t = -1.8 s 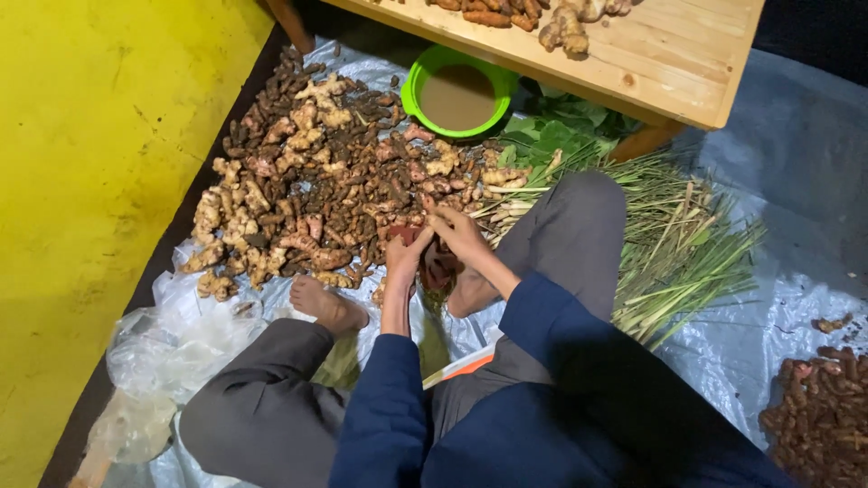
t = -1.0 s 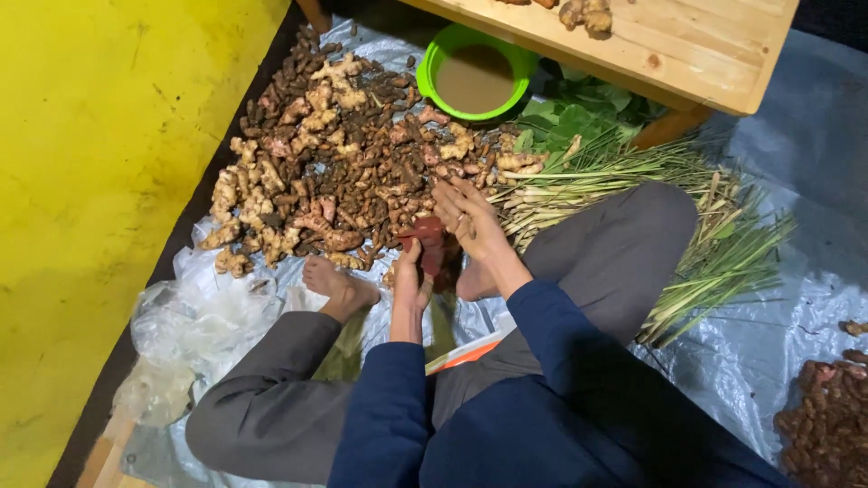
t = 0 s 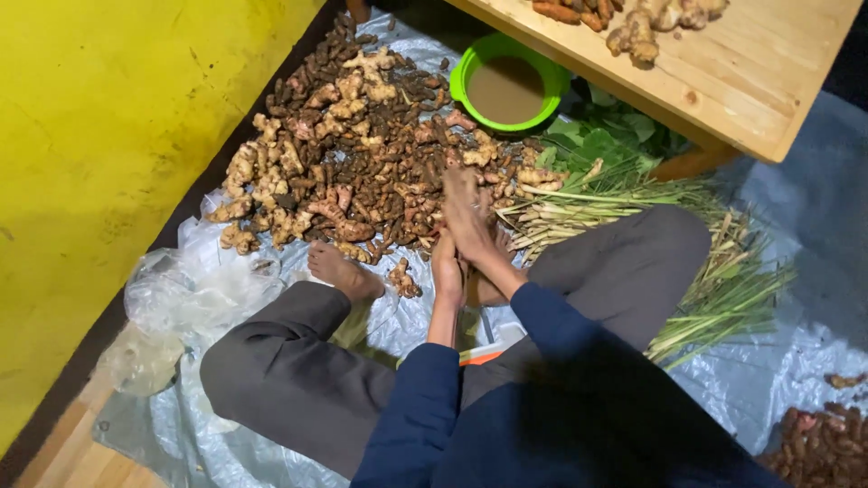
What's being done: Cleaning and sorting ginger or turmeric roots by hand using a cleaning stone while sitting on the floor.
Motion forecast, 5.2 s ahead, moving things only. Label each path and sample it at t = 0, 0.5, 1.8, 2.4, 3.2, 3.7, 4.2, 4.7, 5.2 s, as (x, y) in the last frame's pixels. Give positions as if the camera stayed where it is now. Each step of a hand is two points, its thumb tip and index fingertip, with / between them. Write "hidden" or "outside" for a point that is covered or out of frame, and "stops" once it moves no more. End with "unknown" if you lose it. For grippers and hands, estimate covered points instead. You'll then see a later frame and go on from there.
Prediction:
slender orange turmeric root: hidden hidden hidden (462, 230) (463, 216) (459, 216) (457, 211) stops
left hand: (443, 234)/(454, 225) (439, 228)/(455, 221) (447, 231)/(441, 230) (429, 235)/(436, 229) (440, 214)/(444, 240) (446, 222)/(451, 228) (444, 223)/(449, 239) (443, 226)/(452, 236) (438, 232)/(450, 235)
right hand: (434, 207)/(443, 174) (458, 183)/(468, 157) (445, 215)/(441, 215) (471, 213)/(459, 202) (468, 209)/(458, 188) (461, 215)/(454, 194) (458, 217)/(452, 202) stops

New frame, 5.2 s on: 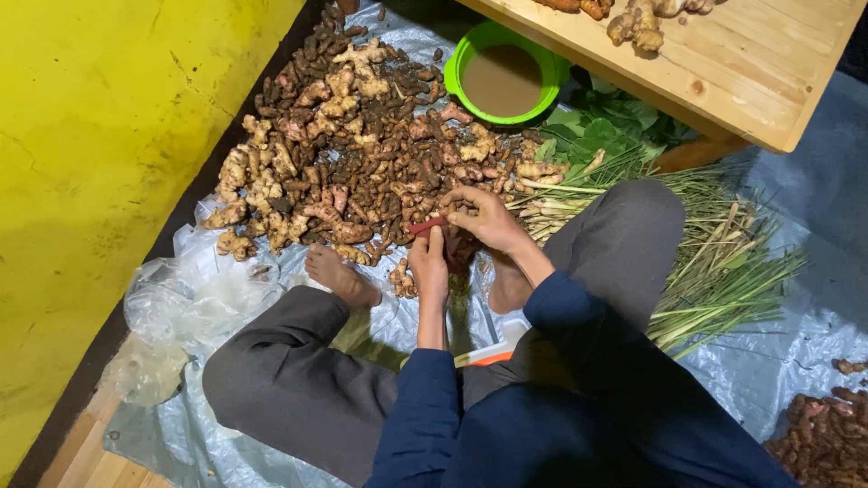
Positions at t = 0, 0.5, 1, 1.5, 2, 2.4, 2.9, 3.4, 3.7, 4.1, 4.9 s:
dark red scrubbing sheet: (431, 226) (436, 238) (435, 238) (439, 234) (444, 240) (448, 243) (450, 241) (436, 255) (447, 246) (438, 223) (468, 244)
slender orange turmeric root: (449, 210) (451, 206) (446, 209) (445, 212) (439, 212) (442, 214) (464, 202) (552, 99) outside hidden hidden
left hand: (434, 231)/(446, 234) (420, 233)/(429, 246) (415, 226)/(420, 241) (432, 224)/(441, 244) (423, 225)/(427, 224) (425, 229)/(432, 224) (427, 230)/(436, 227) (417, 244)/(416, 261) (422, 244)/(430, 243) (417, 216)/(410, 226) (481, 256)/(471, 250)
right hand: (453, 217)/(446, 201) (463, 205)/(452, 189) (458, 211)/(452, 194) (454, 213)/(449, 201) (451, 215)/(446, 197) (454, 224)/(443, 206) (458, 210)/(459, 189) (556, 104)/(563, 91) outside outside (455, 224)/(449, 223)

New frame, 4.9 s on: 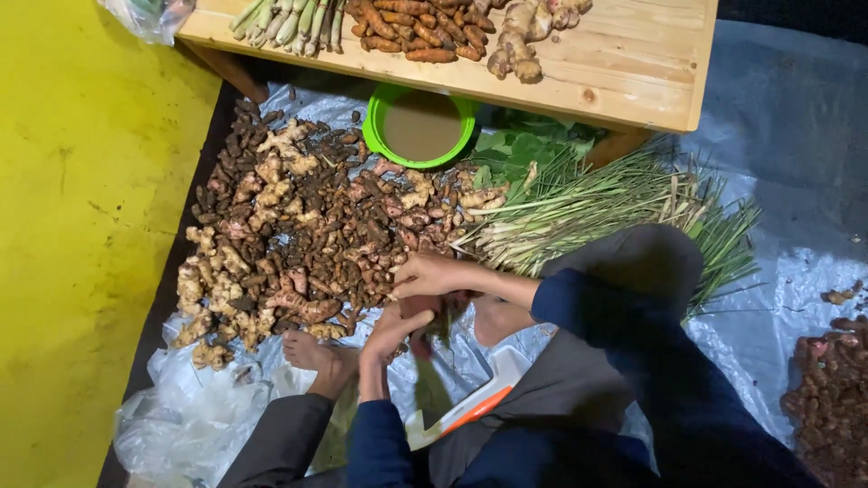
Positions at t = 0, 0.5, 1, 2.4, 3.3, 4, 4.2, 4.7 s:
dark red scrubbing sheet: (420, 308) (367, 261) (436, 283) (397, 295) (383, 283) (380, 290) (379, 295) (380, 310)
left hand: (436, 315)/(429, 307) (372, 312)/(377, 315) (377, 273)/(383, 286) (342, 316)/(359, 311) (345, 294)/(357, 288) (339, 302)/(350, 296) (339, 305)/(351, 297) (336, 313)/(348, 312)
right hand: (399, 296)/(395, 294) (379, 263)/(370, 261) (412, 323)/(419, 323) (436, 226)/(432, 212) (479, 204)/(458, 193) (459, 213)/(459, 203) (439, 204)/(444, 197) (459, 209)/(476, 192)

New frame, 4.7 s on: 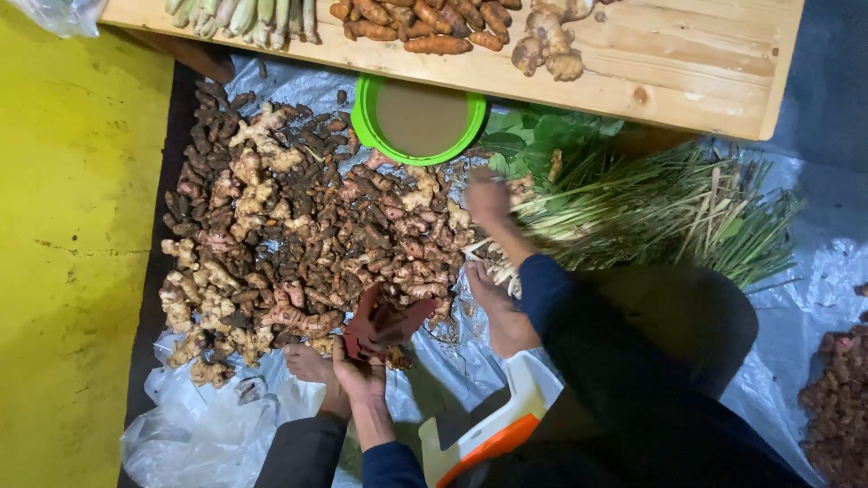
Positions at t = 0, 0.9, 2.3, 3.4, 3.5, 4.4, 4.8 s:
dark red scrubbing sheet: (384, 323) (375, 332) (418, 228) (373, 273) (332, 280) (429, 276) (381, 303)
long oval green leaf: hidden (500, 179) (355, 216) stops
left hand: (335, 333)/(348, 328) (333, 335)/(348, 333) (399, 222)/(399, 232) (321, 279)/(339, 272) (283, 286)/(298, 271) (432, 263)/(419, 288) (328, 294)/(323, 303)
right hand: (464, 197)/(483, 175) (510, 208)/(511, 198) (477, 193)/(471, 182) (406, 223)/(419, 201) (370, 228)/(378, 208) (431, 224)/(451, 216) (431, 208)/(446, 205)

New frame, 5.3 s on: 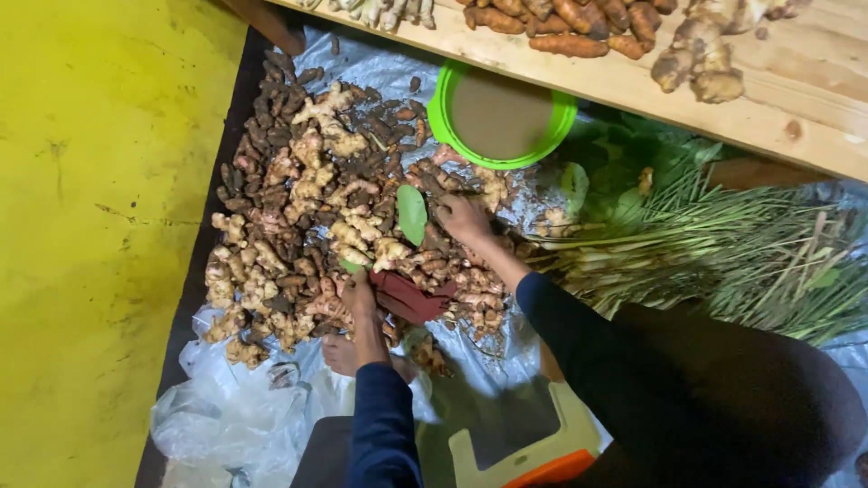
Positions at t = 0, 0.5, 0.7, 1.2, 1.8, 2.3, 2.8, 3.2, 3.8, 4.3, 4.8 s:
dark red scrubbing sheet: (411, 297) (413, 293) (428, 290) (490, 311) (495, 338) (485, 347) (497, 354) (492, 368) (485, 389) (474, 392) (487, 356)
long oval green leaf: (411, 214) (398, 196) (400, 220) (589, 148) hidden hidden hidden hidden hidden hidden hidden
small green leaf: (353, 266) (364, 254) (390, 252) (584, 162) hidden hidden hidden hidden hidden hidden hidden
left hand: (364, 270)/(365, 273) (366, 274)/(370, 279) (394, 265)/(393, 264) (481, 278)/(479, 278) (499, 315)/(490, 319) (486, 325)/(478, 337) (492, 329)/(468, 325) (506, 321)/(471, 323) (464, 356)/(444, 358) (416, 343)/(388, 342) (483, 324)/(465, 326)
right hand: (438, 207)/(441, 204) (407, 213)/(409, 207) (405, 230)/(406, 214) (601, 159)/(609, 154) (543, 229)/(540, 208) (560, 211)/(557, 209) (459, 237)/(455, 226) (540, 242)/(553, 219) (558, 243)/(566, 246) (560, 254)/(564, 254) (552, 263)/(552, 238)

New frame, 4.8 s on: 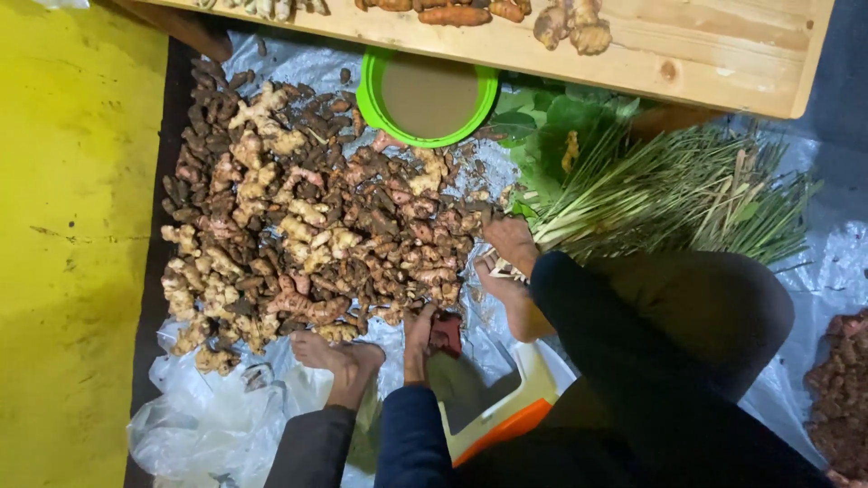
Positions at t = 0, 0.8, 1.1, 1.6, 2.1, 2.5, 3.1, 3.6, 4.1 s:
dark red scrubbing sheet: (445, 335) (425, 323) (423, 314) (420, 311) (424, 318) (421, 307) (401, 291) (418, 315) (416, 338)
pale knobby ginger root: (429, 172) (429, 172) (429, 172) (436, 163) (514, 173) stops
small brown turmeric root: hidden hidden hidden hidden hidden hidden (387, 267) (403, 297) (423, 289)
left hand: (436, 304)/(423, 310) (332, 326)/(324, 326) (395, 287)/(388, 296) (377, 301)/(372, 310) (380, 294)/(367, 309) (389, 279)/(378, 279) (388, 291)/(370, 257) (442, 328)/(427, 304) (424, 337)/(424, 321)
right hand: (495, 239)/(492, 215) (440, 247)/(450, 234) (439, 216)/(452, 213) (423, 209)/(420, 187) (448, 204)/(461, 190) (415, 227)/(422, 208) (387, 259)/(391, 261) (400, 304)/(399, 294) (421, 272)/(421, 263)

